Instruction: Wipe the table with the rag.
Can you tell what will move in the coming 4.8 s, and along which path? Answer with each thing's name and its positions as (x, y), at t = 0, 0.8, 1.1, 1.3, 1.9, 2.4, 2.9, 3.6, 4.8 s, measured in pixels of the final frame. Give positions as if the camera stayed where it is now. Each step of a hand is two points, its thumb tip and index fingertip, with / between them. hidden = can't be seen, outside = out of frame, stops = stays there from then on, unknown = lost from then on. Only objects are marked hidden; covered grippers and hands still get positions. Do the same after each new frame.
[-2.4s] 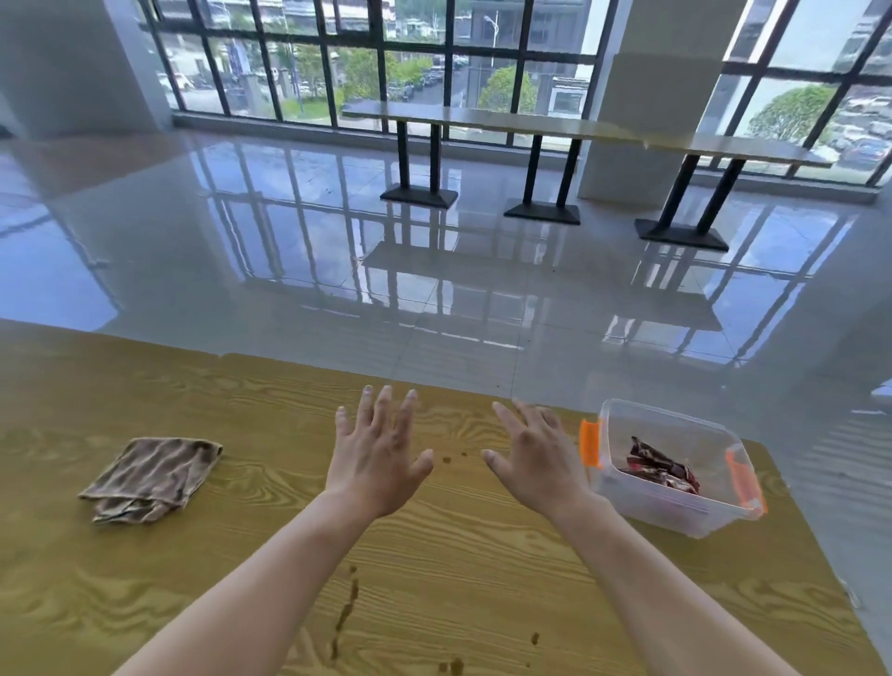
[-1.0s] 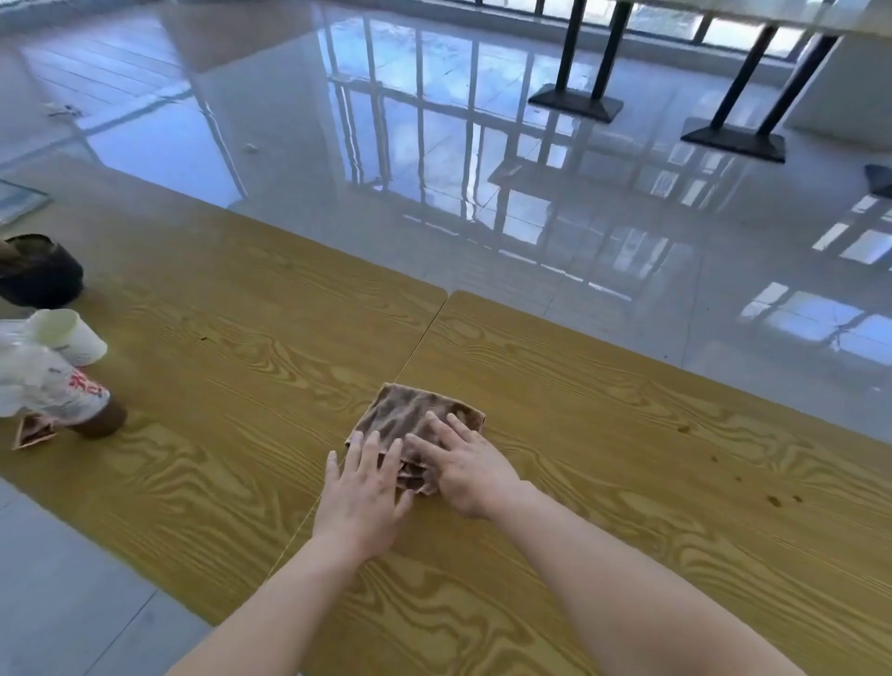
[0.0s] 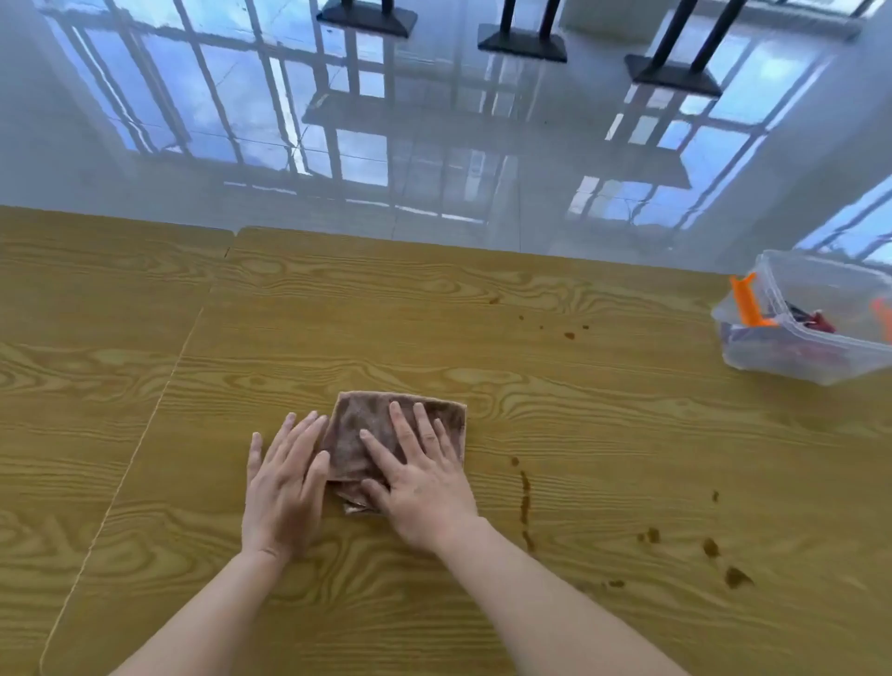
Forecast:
brown cloth rag: (396, 446) (569, 617) (645, 602) (679, 608) (775, 615) (780, 578) (795, 552) (598, 586) (569, 517)
left hand: (317, 452)/(325, 419) (446, 491)/(434, 441) (448, 491)/(433, 442) (447, 490)/(434, 440) (448, 491)/(433, 441) (448, 490)/(433, 441) (447, 492)/(432, 442) (448, 492)/(434, 443) (436, 486)/(436, 443)
right hand: (363, 477)/(365, 425) (567, 636)/(545, 598) (567, 597)/(575, 559) (616, 610)/(619, 563) (716, 607)/(727, 564) (702, 555)/(723, 519) (724, 524)/(745, 499) (538, 610)/(536, 556) (513, 520)/(509, 483)

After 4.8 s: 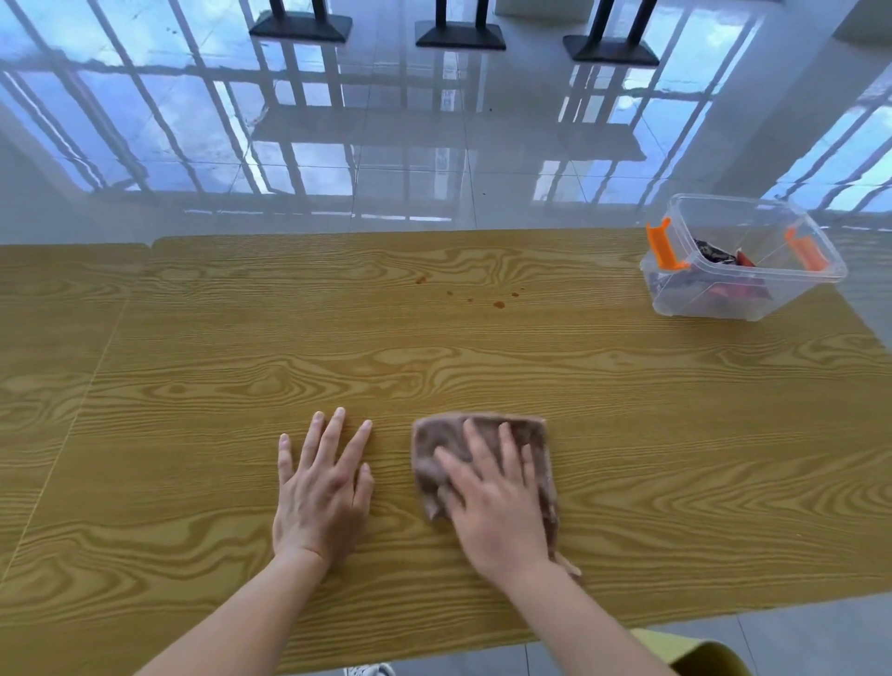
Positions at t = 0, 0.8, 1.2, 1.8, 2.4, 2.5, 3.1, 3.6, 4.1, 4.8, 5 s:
brown cloth rag: (482, 474) (554, 392) (566, 358) (558, 319) (510, 331) (497, 373) (505, 325) (505, 312) (487, 272) (361, 368) (388, 354)
left hand: (364, 467)/(365, 425) (392, 409)/(381, 373) (399, 369)/(383, 331) (399, 371)/(381, 334) (398, 373)/(382, 337) (399, 373)/(383, 337) (392, 371)/(383, 338) (383, 370)/(381, 340) (373, 366)/(370, 350) (242, 393)/(238, 357) (241, 392)/(238, 355)
right hand: (443, 489)/(440, 454) (506, 396)/(524, 362) (528, 368)/(542, 338) (523, 329)/(532, 302) (474, 347)/(475, 316) (472, 406)/(462, 369) (482, 344)/(477, 312) (482, 324)/(479, 295) (452, 276)/(459, 255) (331, 391)/(325, 358) (371, 387)/(361, 350)

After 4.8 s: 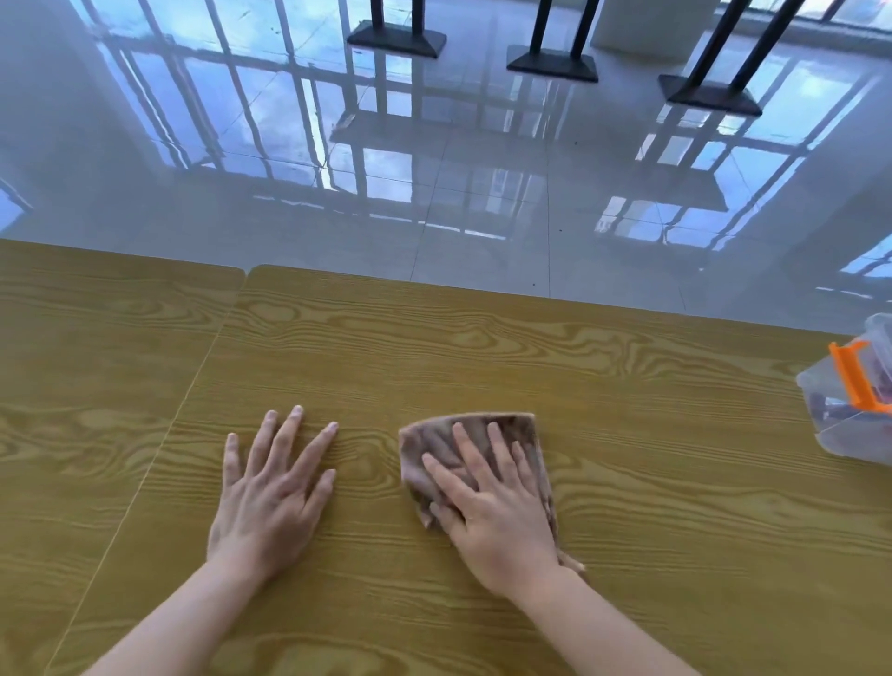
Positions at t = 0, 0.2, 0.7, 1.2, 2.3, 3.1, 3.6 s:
brown cloth rag: (472, 474) (504, 459) (463, 478) (392, 592) (386, 563) (291, 528) (232, 492)
left hand: (328, 474)/(327, 425) (328, 474)/(329, 425) (270, 503)/(280, 460) (270, 548)/(274, 490) (320, 569)/(333, 499) (265, 593)/(243, 545) (213, 555)/(203, 492)
right hand: (436, 500)/(430, 451) (480, 498)/(470, 446) (444, 521)/(434, 472) (330, 647)/(342, 576) (350, 610)/(319, 562) (340, 541)/(311, 505) (260, 495)/(235, 454)

